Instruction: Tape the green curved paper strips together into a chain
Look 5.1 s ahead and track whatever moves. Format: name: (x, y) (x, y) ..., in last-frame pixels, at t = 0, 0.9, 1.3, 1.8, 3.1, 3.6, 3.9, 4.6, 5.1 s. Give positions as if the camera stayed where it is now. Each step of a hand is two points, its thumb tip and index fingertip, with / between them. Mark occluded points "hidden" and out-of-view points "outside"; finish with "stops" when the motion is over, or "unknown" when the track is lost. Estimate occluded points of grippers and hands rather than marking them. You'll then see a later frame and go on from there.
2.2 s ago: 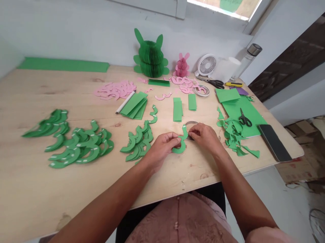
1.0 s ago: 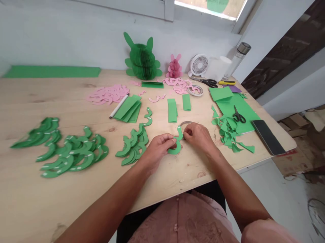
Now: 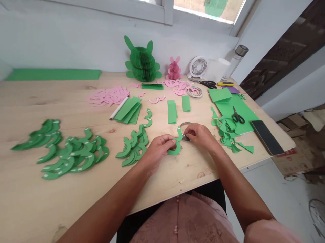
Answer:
right hand: (190, 135)/(184, 135) (189, 136)/(184, 137) (189, 136)/(185, 138) (188, 133)/(187, 134) (189, 130)/(190, 131) (193, 129)/(195, 131) (196, 128)/(196, 129) (199, 131)/(197, 136) (192, 139)/(188, 139)

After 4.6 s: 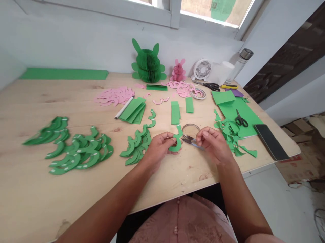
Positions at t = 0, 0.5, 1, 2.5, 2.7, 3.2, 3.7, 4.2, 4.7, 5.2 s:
green curved paper strip: (178, 139) (178, 138) (178, 138) (180, 139) (180, 139) (181, 140) (180, 137) (181, 133) (181, 135) (179, 136)
right hand: (203, 133)/(200, 137) (195, 141)/(191, 140) (189, 137)/(184, 138) (185, 137)/(186, 139) (186, 136)/(186, 139) (187, 136)/(187, 138) (194, 127)/(195, 128) (190, 128)/(191, 130) (182, 129)/(184, 131) (179, 131)/(180, 132)

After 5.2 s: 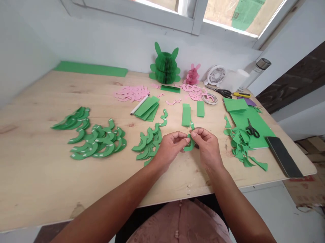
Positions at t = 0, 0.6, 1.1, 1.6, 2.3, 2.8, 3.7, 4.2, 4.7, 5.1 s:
green curved paper strip: (191, 138) (188, 135) (187, 133) stops
left hand: (193, 140)/(190, 141) (188, 137)/(189, 138) (188, 136)/(189, 138) (186, 134)/(186, 136) (188, 136)/(188, 137) stops

